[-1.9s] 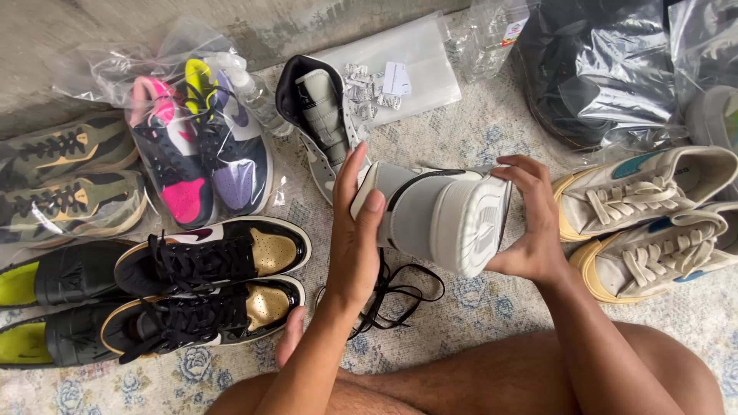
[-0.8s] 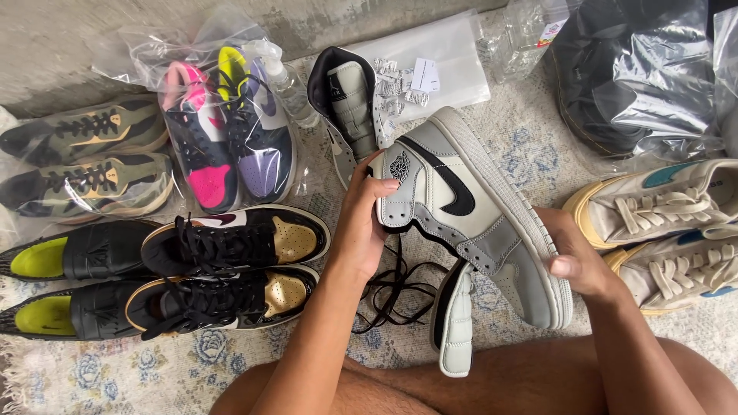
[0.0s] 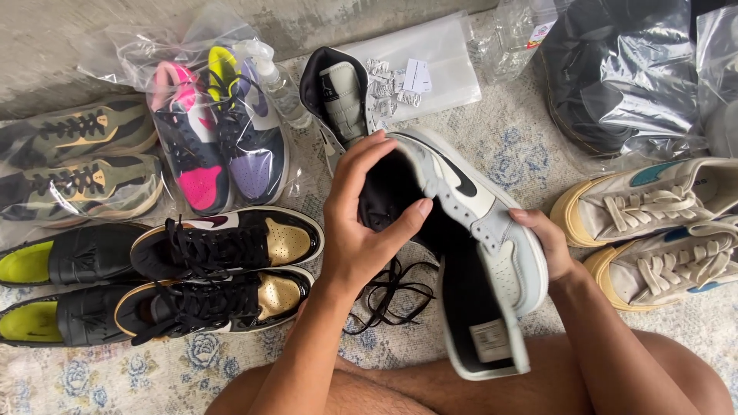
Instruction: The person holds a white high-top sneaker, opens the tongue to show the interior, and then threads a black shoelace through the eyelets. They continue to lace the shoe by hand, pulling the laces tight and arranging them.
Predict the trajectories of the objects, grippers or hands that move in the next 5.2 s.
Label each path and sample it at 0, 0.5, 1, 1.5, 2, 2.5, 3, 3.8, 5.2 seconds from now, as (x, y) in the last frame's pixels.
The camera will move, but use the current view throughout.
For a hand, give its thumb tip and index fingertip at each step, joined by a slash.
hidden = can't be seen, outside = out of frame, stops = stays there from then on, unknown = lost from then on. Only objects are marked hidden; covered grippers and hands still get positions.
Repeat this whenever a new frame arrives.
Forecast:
grey and white high-top sneaker: (459, 225) (471, 211) (461, 217) (465, 212) (460, 211) (467, 207) (465, 208) (410, 213) (453, 232)
left hand: (422, 202)/(394, 146) (443, 210)/(384, 142) (450, 230)/(409, 150) (423, 225)/(416, 163) (429, 224)/(422, 159) (435, 226)/(429, 158) (437, 220)/(425, 152) (508, 244)/(445, 243) (497, 269)/(414, 218)
right hand: (516, 212)/(484, 239) (512, 231)/(476, 241) (466, 215)/(469, 189) (499, 216)/(487, 210) (474, 213)/(478, 176) (491, 215)/(484, 203) (487, 209)/(482, 184) (441, 243)/(452, 191) (476, 228)/(469, 194)

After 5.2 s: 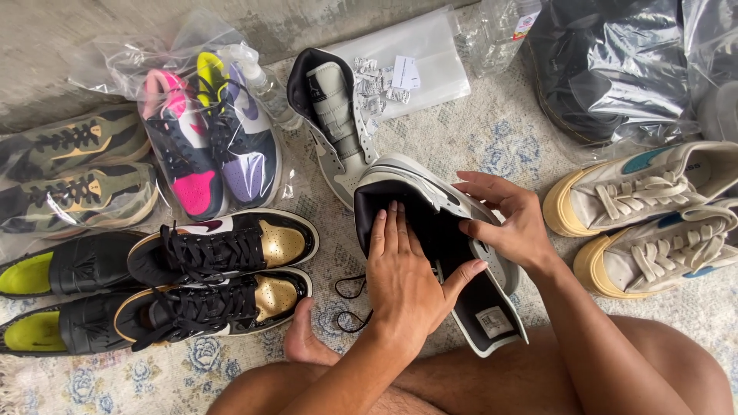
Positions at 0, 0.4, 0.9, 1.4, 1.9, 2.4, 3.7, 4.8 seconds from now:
grey and white high-top sneaker: (441, 228) (455, 233) (455, 234) (476, 265) (479, 288) (464, 205) (508, 290) (485, 236)
left hand: (485, 263)/(403, 216) (507, 300)/(442, 245) (482, 288)/(447, 245) (444, 324)/(418, 259) (399, 310)/(411, 298) (416, 253)/(411, 228) (468, 347)/(461, 318) (452, 272)/(447, 254)
right hand: (463, 223)/(455, 189) (478, 230)/(473, 174) (481, 232)/(477, 175) (481, 236)/(466, 201) (475, 253)/(439, 253) (597, 172)/(497, 136) (458, 192)/(427, 218) (537, 222)/(483, 180)

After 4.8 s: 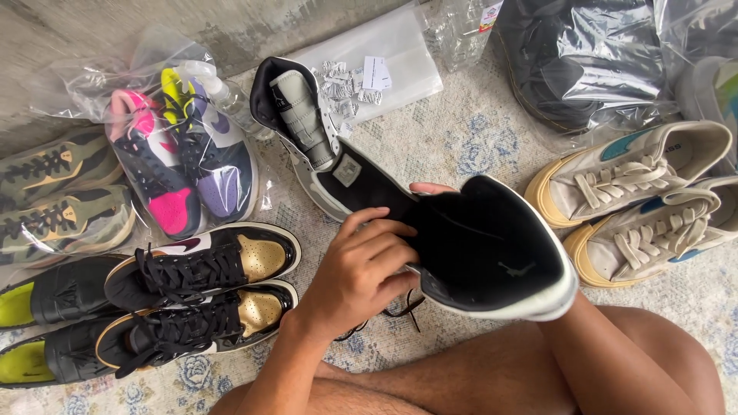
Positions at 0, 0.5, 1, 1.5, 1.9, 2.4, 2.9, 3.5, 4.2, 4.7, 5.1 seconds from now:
grey and white high-top sneaker: (455, 240) (427, 219) (424, 238) (404, 230) (397, 218) (410, 224) (422, 237) (430, 238) (398, 274) (436, 257) (438, 257)
left hand: (425, 278)/(418, 261) (409, 267)/(400, 251) (420, 275)/(434, 237) (421, 265)/(453, 254) (403, 258)/(410, 249) (424, 259)/(408, 246) (431, 283)/(426, 268) (416, 310)/(421, 262) (378, 213)/(366, 244) (397, 239)/(386, 252) (434, 257)/(367, 180)
right hand: (504, 224)/(451, 182) (514, 286)/(454, 205) (489, 246)/(454, 181) (449, 261)/(449, 182) (447, 256)/(445, 212) (458, 245)/(465, 164) (459, 271)/(455, 188) (486, 259)/(480, 181) (444, 263)/(454, 164) (483, 203)/(461, 214) (494, 197)/(479, 186)

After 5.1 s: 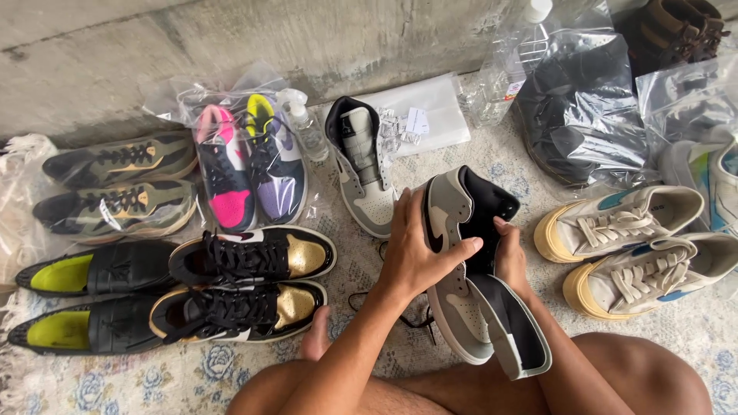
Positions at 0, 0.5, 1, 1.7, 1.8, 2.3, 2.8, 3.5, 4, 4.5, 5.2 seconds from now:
grey and white high-top sneaker: (467, 263) (469, 243) (461, 232) (467, 225) (467, 225) (463, 222) (461, 224) (460, 222) (459, 221) (460, 220) (457, 227)
left hand: (480, 241)/(422, 187) (455, 229)/(435, 185) (430, 227)/(430, 189) (427, 248)/(450, 215) (425, 245)/(451, 214) (441, 243)/(450, 219) (443, 221)/(439, 191) (436, 212)/(434, 204) (439, 184)/(435, 177) (429, 190)/(433, 179) (442, 249)/(434, 224)
right hand: (512, 225)/(499, 217) (501, 216)/(486, 204) (490, 204)/(476, 204) (500, 242)/(474, 213) (500, 246)/(471, 222) (474, 244)/(471, 222) (468, 230)/(481, 184) (479, 218)/(485, 203) (493, 206)/(486, 186) (495, 202)/(487, 174) (473, 235)/(474, 196)

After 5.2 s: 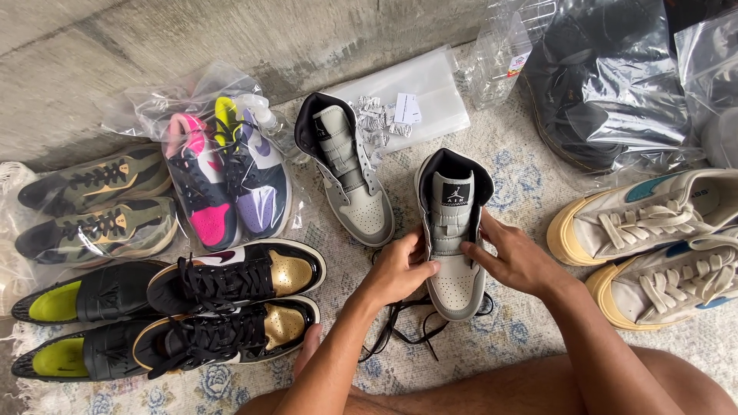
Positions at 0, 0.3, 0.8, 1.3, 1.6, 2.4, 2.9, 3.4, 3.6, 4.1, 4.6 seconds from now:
grey and white high-top sneaker: (452, 235) (449, 212) (441, 213) stops
black shoelace: (413, 323) (413, 323) (413, 323) (393, 338) outside outside outside outside outside outside outside
left hand: (433, 264)/(426, 232) (426, 242)/(421, 213) (430, 292)/(412, 280) (434, 326)/(421, 339) (430, 347)/(411, 308) (425, 262)/(435, 259) (375, 243)/(379, 243) (371, 255)/(366, 233) (448, 308)/(451, 268) (405, 258)/(412, 247) (334, 235)/(333, 218)
right hand: (468, 249)/(469, 201) (467, 224)/(473, 187) (457, 250)/(475, 208) (463, 328)/(469, 317) (461, 333)/(455, 324) (451, 285)/(442, 297) (464, 290)/(453, 310) (487, 289)/(479, 310) (462, 299)/(455, 321) (477, 304)/(475, 333) (542, 351)/(555, 373)

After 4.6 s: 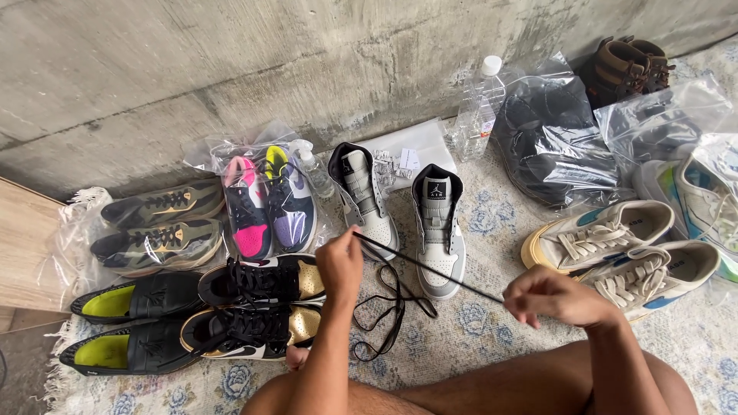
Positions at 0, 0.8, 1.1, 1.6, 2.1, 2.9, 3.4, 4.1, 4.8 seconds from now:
black shoelace: (398, 294) (439, 276) (431, 274) (400, 302) (426, 309) (425, 304) (426, 300) (440, 308) (430, 306)
left hand: (355, 238)/(355, 226) (434, 270)/(443, 255) (426, 260)/(431, 248) (355, 230)/(356, 218) (397, 249)/(404, 235) (401, 244)/(397, 233) (357, 229)/(357, 219) (429, 261)/(435, 256) (362, 228)/(363, 220)
right hand: (513, 308)/(524, 325) (435, 285)/(432, 280) (437, 291)/(439, 298) (455, 328)/(460, 335) (456, 315)/(452, 293) (443, 321)/(475, 331) (476, 332)/(499, 326) (442, 288)/(448, 301) (468, 323)/(478, 328)

